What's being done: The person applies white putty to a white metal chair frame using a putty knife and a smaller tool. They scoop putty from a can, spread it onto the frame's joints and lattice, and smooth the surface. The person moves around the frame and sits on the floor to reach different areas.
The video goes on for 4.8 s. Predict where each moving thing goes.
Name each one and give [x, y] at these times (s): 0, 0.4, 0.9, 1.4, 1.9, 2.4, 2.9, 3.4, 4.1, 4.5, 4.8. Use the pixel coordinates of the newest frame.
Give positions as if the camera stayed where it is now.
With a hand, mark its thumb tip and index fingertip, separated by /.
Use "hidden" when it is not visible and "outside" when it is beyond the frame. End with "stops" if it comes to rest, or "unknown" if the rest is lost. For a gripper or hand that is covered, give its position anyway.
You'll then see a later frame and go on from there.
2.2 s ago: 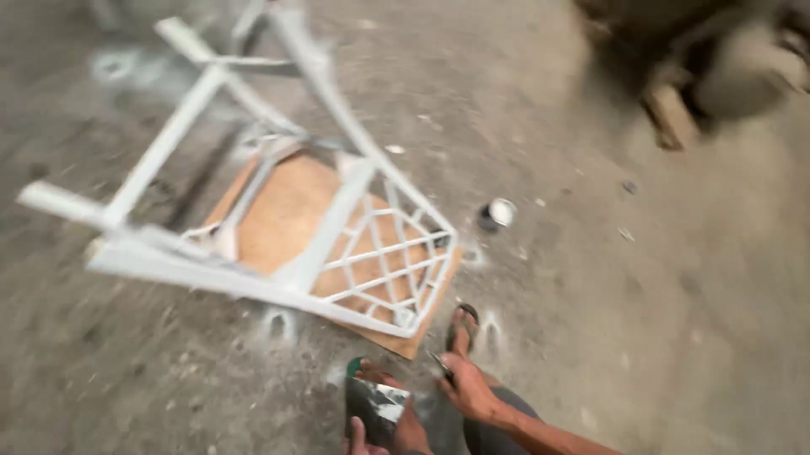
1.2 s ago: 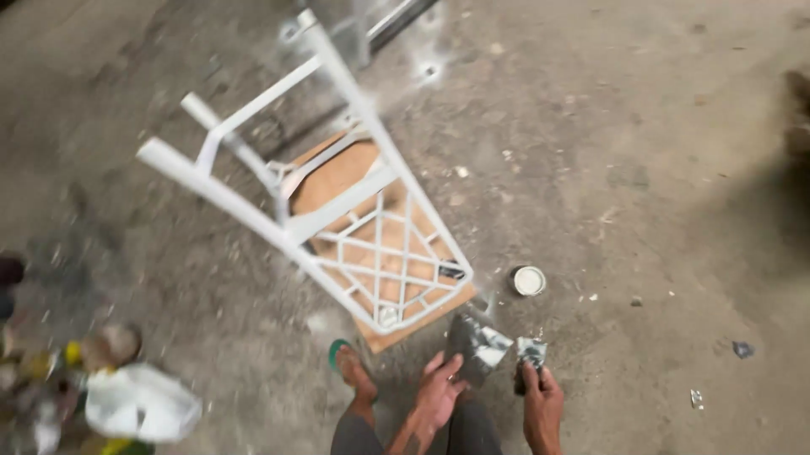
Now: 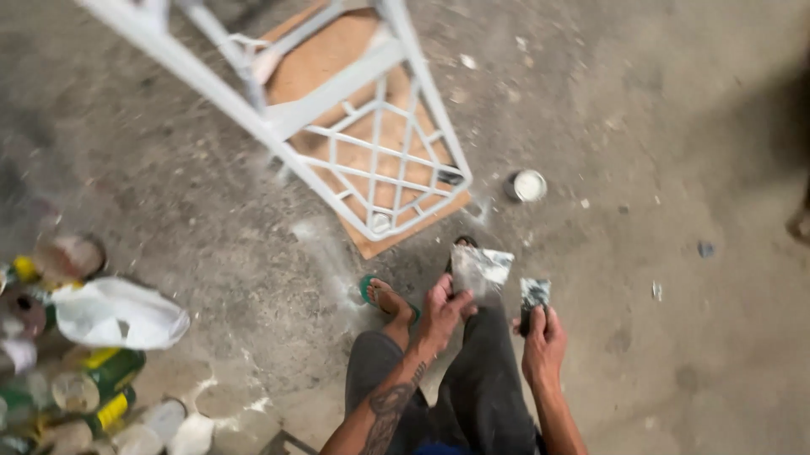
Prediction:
wide putty-smeared scraper blade: [480, 270] [523, 230] [534, 198] [529, 198] [526, 204] [529, 198] [527, 194] stops
small narrow putty scraper: [534, 301] [566, 248] [546, 187] [541, 185] [546, 189] [549, 194] [537, 199] stops
left hand: [470, 289]/[459, 271] [521, 244]/[512, 256] [537, 206]/[529, 193] [531, 203]/[523, 195] [528, 209]/[520, 206] [525, 201]/[512, 194] [514, 195]/[505, 187] [488, 221]/[485, 217] [363, 194]/[358, 181] [374, 169]/[364, 157] [377, 163]/[368, 165]
right hand: [539, 308]/[524, 322] [560, 250]/[557, 247] [545, 202]/[542, 197] [543, 191]/[539, 193] [551, 195]/[552, 200] [556, 199]/[555, 206] [539, 209]/[540, 215] [554, 210]/[558, 216] [491, 190]/[496, 198] [463, 162]/[462, 163] [458, 173]/[460, 173]

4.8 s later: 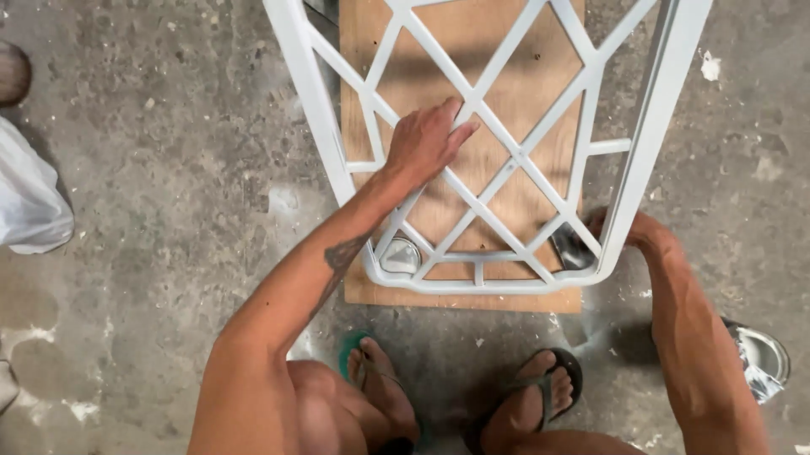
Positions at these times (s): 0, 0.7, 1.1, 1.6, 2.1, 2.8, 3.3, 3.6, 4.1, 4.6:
dark folded sandpaper sheet: [573, 245] [775, 110] [561, 177] [516, 194] [547, 156] [517, 118] [513, 132] [516, 129] [511, 154] [520, 127]
left hand: [475, 125]/[455, 122] [434, 108]/[404, 123] [506, 137]/[509, 92] [510, 178]/[494, 203] outside outside outside outside stops
right hand: [594, 244]/[599, 246] outside/[806, 132] [582, 149]/[575, 137] [498, 192]/[507, 185] [523, 130]/[551, 143] [483, 92]/[509, 105] [483, 105]/[508, 124] [487, 103]/[513, 119] [483, 134]/[512, 140] [499, 99]/[520, 113]

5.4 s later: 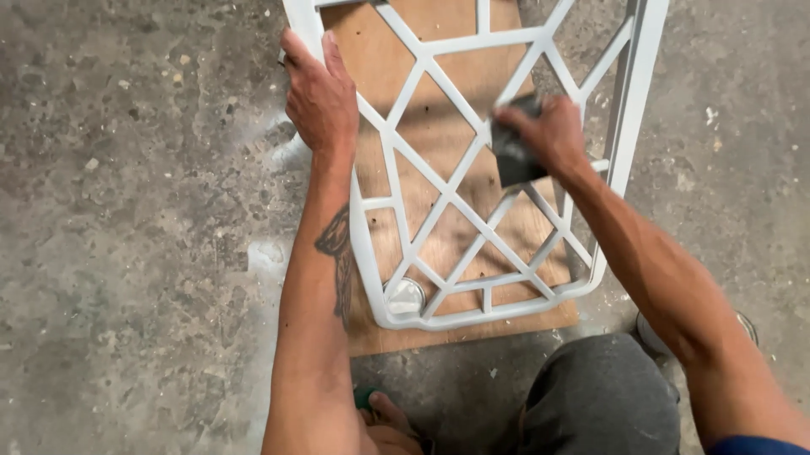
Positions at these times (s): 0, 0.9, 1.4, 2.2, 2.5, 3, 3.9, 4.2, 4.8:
dark folded sandpaper sheet: [518, 142] [515, 171] [510, 156] [501, 157] [507, 142] [509, 176] [519, 137] [517, 125] [474, 120]
left hand: [329, 37]/[294, 35] [319, 45]/[270, 49] [325, 40]/[296, 37] [318, 43]/[290, 55] [328, 38]/[292, 39] [329, 36]/[295, 36] [333, 38]/[294, 33] [336, 38]/[292, 27] [341, 43]/[315, 51]
right hand: [500, 113]/[513, 124] [518, 154]/[522, 165] [488, 132]/[511, 135] [475, 136]/[498, 134] [483, 120]/[512, 127] [485, 157]/[504, 155] [503, 166]/[531, 146] [491, 147]/[519, 123] [474, 142]/[486, 112]

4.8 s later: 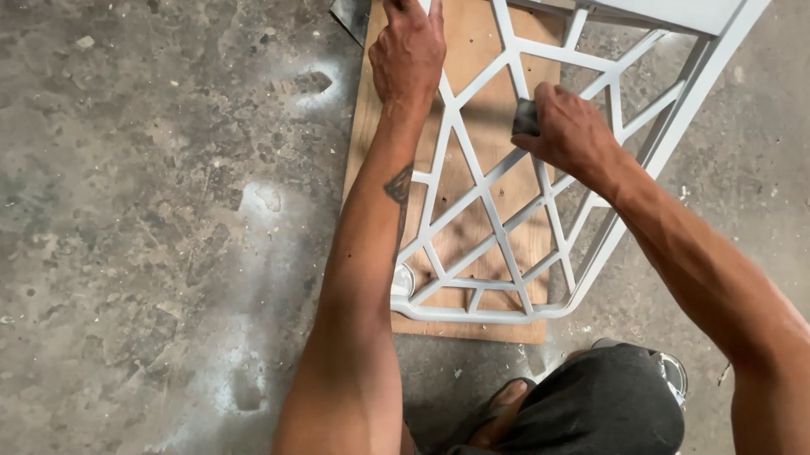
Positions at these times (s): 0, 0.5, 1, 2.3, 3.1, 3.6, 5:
dark folded sandpaper sheet: [528, 120] [529, 112] [568, 105] [549, 137] [558, 164] [558, 167] [531, 134]
left hand: [439, 0]/outside [433, 8]/[417, 1] [434, 8]/outside [437, 7]/outside [442, 3]/outside [440, 3]/outside [543, 140]/[511, 148]
right hand: [520, 140]/[541, 116] [528, 135]/[544, 106] [566, 122]/[578, 109] [525, 158]/[560, 133] [533, 152]/[575, 153] [533, 152]/[572, 153] [703, 183]/[692, 176]

